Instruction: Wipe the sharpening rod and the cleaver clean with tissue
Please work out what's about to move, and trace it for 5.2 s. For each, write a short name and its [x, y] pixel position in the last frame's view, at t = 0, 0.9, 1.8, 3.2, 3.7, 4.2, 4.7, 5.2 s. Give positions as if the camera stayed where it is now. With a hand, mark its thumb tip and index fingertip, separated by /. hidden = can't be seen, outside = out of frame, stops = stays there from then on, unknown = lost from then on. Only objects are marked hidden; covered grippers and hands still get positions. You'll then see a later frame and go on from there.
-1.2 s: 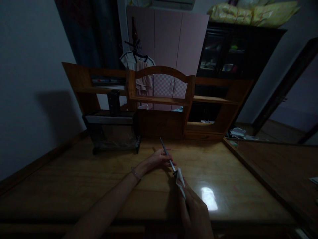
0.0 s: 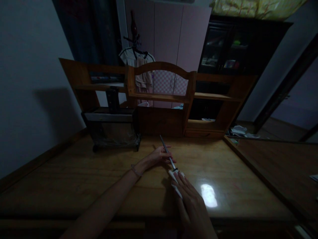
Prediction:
sharpening rod with black handle: [174, 167] [173, 164] [172, 162] [173, 167] [170, 162] [171, 165] stops
white tissue: [175, 181] [174, 177] [178, 174] [200, 177] [170, 175] [170, 179] [171, 184] [171, 185]
right hand: [181, 197]/[172, 181] [176, 194]/[169, 178] [184, 193]/[179, 174] [202, 197]/[202, 178] [176, 194]/[169, 175] [175, 198]/[169, 178] [179, 204]/[170, 182] unknown

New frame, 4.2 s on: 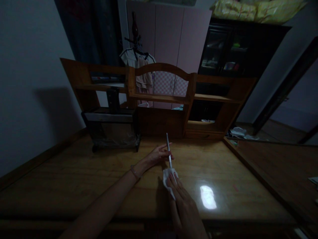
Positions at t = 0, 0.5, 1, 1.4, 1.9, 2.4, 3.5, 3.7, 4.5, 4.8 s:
white tissue: [170, 180] [170, 185] [170, 186] [171, 186] [170, 181] [170, 179] [171, 192] [179, 193] [170, 180] [170, 179]
right hand: [174, 199]/[168, 179] [178, 205]/[169, 183] unknown

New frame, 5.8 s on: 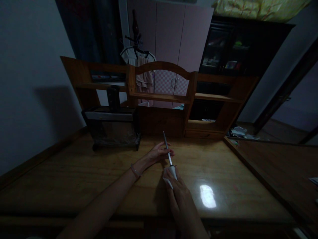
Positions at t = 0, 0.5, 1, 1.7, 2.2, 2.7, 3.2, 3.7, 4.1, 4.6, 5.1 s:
white tissue: [170, 175] [172, 180] [190, 178] [170, 176] [172, 186] [187, 186] [187, 180] [166, 174] [169, 181] [168, 174] [169, 174]
right hand: [170, 187]/[164, 171] [174, 197]/[167, 179] [195, 187]/[192, 172] [173, 195]/[168, 175] [178, 206]/[171, 187] [193, 203]/[186, 185] [192, 199]/[188, 180] [168, 191]/[163, 172] [175, 199]/[168, 180] [172, 193]/[168, 174] [168, 189]/[166, 170]

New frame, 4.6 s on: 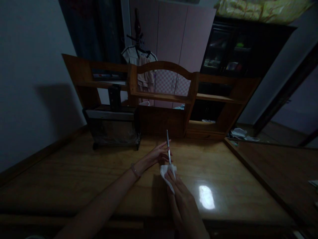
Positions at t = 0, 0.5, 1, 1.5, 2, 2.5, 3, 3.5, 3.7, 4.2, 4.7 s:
sharpening rod with black handle: [170, 162] [170, 163] [170, 164] [171, 164] [172, 165] [167, 164] [166, 163] [165, 160] [165, 162] [166, 162] [186, 167]
white tissue: [168, 175] [169, 174] [171, 183] [185, 176] [173, 185] [189, 192] [191, 180] [166, 171] [165, 178] [186, 194] [206, 223]
left hand: [170, 150]/[170, 141] [169, 149]/[170, 140] [170, 149]/[171, 140] [172, 151]/[170, 140] [172, 151]/[170, 141] [167, 149]/[168, 141] [167, 148]/[167, 140] [166, 148]/[167, 140] [166, 148]/[168, 140] [167, 148]/[168, 139] [183, 144]/[181, 146]
right hand: [172, 193]/[168, 174] [168, 189]/[166, 170] [173, 200]/[168, 180] [188, 192]/[185, 173] [175, 206]/[168, 185] [193, 209]/[188, 189] [193, 198]/[188, 178] [167, 186]/[164, 168] [167, 194]/[162, 176] [192, 208]/[183, 198] [199, 185]/[189, 192]

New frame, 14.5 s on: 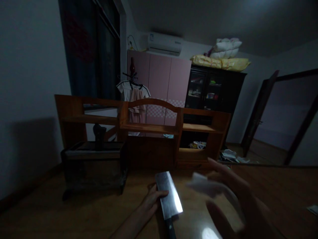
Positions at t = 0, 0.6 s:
white tissue: [211, 188] [178, 178]
left hand: [168, 192]/[167, 185] [174, 196]/[174, 184]
right hand: [207, 187]/[207, 160] [181, 185]/[177, 173]

